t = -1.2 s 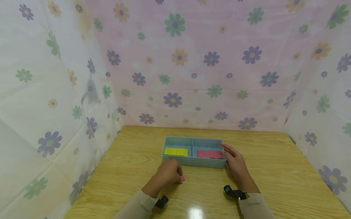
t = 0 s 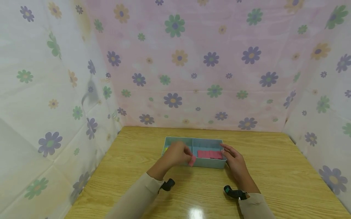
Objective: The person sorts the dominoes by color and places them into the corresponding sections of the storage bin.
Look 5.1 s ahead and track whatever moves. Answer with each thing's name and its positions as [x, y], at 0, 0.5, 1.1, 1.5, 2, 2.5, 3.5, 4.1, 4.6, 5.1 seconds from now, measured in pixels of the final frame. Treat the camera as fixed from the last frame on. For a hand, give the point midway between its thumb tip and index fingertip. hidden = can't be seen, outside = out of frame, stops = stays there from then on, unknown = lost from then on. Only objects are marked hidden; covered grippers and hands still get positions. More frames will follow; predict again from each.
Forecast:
pink domino: [192, 161] [197, 149] [197, 147] [196, 148] [197, 149] [196, 151] hidden hidden [196, 153] [196, 153]
left hand: [196, 160] [201, 148] [201, 145] [199, 145] [197, 143] [197, 146] [215, 141] [218, 145] [217, 139] [178, 127]

